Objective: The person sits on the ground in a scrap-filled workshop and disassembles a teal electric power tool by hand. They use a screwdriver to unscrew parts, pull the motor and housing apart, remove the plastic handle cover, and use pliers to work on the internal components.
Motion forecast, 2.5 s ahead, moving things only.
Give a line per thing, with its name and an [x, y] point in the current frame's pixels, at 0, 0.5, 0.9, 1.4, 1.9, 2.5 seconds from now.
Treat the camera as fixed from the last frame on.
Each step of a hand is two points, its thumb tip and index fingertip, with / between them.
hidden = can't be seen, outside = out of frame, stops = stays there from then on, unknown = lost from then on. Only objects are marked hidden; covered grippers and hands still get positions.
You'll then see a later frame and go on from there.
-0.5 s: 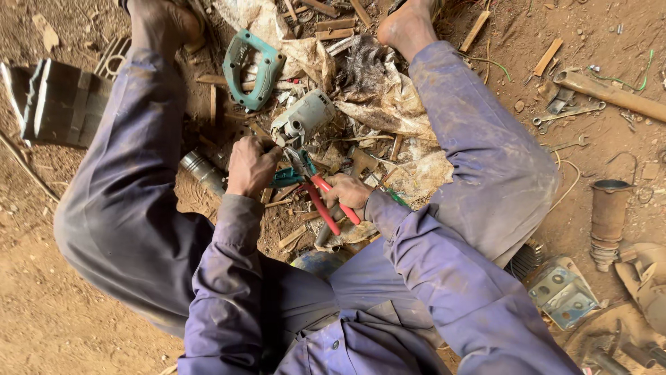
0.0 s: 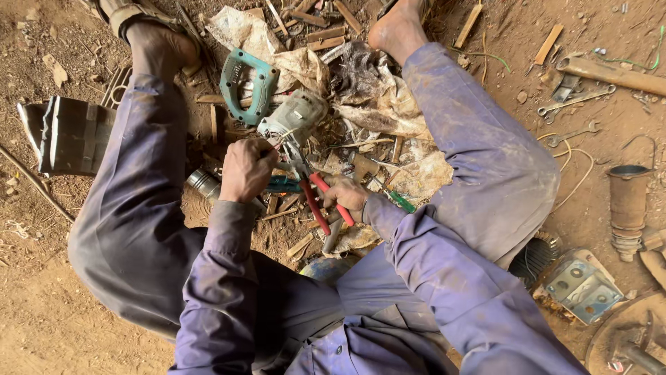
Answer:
grey power tool motor housing: [295, 118] [292, 128] stops
right hand: [327, 202]/[313, 187] [330, 205]/[323, 197] [326, 203]/[322, 198] [321, 210]/[319, 205] stops

